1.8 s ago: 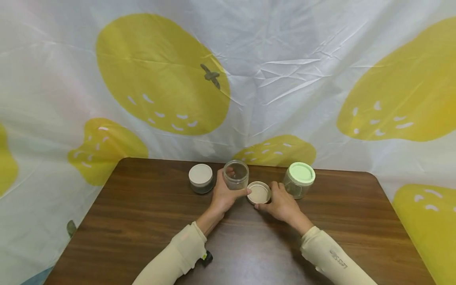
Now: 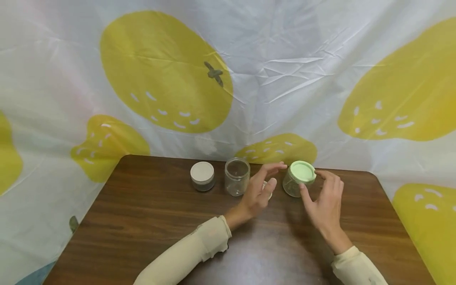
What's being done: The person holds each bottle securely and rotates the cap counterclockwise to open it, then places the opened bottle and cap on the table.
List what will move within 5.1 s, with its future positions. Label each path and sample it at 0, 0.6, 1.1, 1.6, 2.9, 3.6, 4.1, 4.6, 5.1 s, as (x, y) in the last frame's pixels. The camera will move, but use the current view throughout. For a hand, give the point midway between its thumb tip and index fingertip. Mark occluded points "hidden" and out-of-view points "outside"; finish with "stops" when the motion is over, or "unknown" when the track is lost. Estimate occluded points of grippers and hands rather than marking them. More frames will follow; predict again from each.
light green jar lid: (302, 172) (302, 172) (302, 172) (303, 172) (309, 173) (293, 195) (272, 221) (262, 239) (263, 237)
wide clear plastic jar: (296, 182) (296, 182) (297, 183) (298, 182) (302, 180) (282, 199) (261, 224) (250, 242) (252, 240)
left hand: (279, 170) (283, 172) (291, 174) (296, 173) (302, 176) (288, 196) (268, 218) (259, 236) (261, 234)
right hand: (307, 176) (305, 169) (302, 167) (302, 168) (305, 170) (290, 192) (271, 216) (261, 233) (262, 231)

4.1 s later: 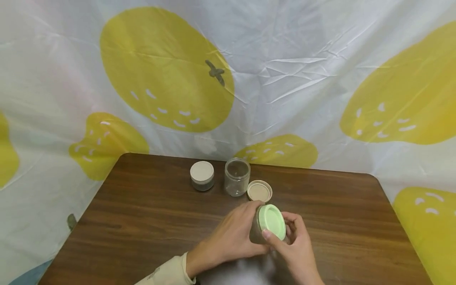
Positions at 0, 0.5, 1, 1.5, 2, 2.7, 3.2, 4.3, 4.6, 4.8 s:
light green jar lid: (272, 222) (261, 241) (263, 239) (256, 228) (258, 226) (260, 226) stops
wide clear plastic jar: (261, 226) (250, 244) (251, 242) (246, 231) (247, 228) stops
left hand: (268, 220) (259, 238) (260, 236) (253, 224) stops
right hand: (271, 218) (261, 235) (262, 232) (256, 220) (257, 218) (258, 219) (258, 221) stops

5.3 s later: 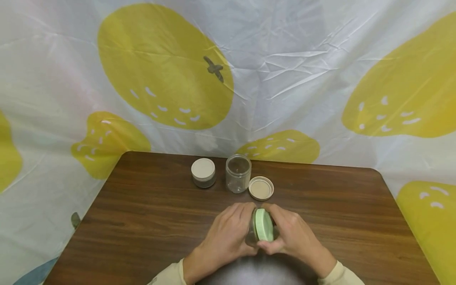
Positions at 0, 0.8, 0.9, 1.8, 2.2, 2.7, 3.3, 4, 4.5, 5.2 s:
right hand: (259, 220) (266, 211) (269, 215) (267, 222) (266, 222) (263, 223) (261, 221) (274, 220) (266, 223) (261, 213)

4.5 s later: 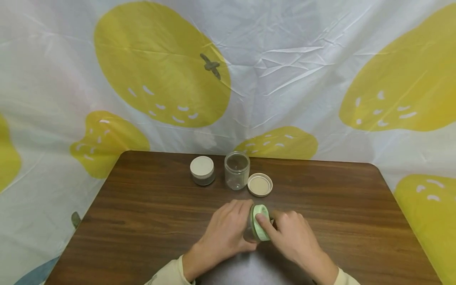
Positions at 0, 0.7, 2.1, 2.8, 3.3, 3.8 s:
right hand: (266, 219) (260, 209) (271, 217) (262, 210) (262, 207) (265, 205)

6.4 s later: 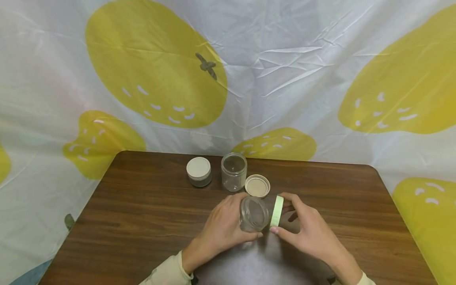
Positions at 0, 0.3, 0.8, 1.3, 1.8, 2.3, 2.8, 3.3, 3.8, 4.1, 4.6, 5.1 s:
light green jar lid: (276, 212) (282, 211) (286, 213) (295, 204) (304, 195) (310, 194) (311, 190) (313, 188) stops
wide clear plastic jar: (252, 215) (254, 211) (256, 206) (262, 196) (274, 190) (281, 183) (286, 179) (289, 177) (294, 177) stops
left hand: (256, 211) (258, 207) (261, 201) (267, 191) (280, 187) (286, 177) (289, 173) (292, 171) (296, 173) stops
right hand: (275, 208) (280, 207) (285, 209) (294, 201) (302, 193) (307, 191) (309, 187) (310, 186) (312, 186) (312, 186) (312, 184) (315, 187)

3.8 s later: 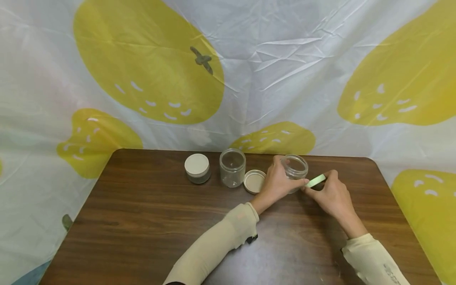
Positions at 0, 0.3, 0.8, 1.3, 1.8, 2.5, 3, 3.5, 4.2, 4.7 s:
left hand: (295, 168) (296, 167) (295, 169) (294, 170) (292, 172) (292, 172) (291, 171) (294, 164) (239, 150) (199, 147)
right hand: (311, 180) (311, 180) (312, 179) (315, 182) (314, 189) (314, 190) (313, 189) (314, 185) (287, 166) (241, 175)

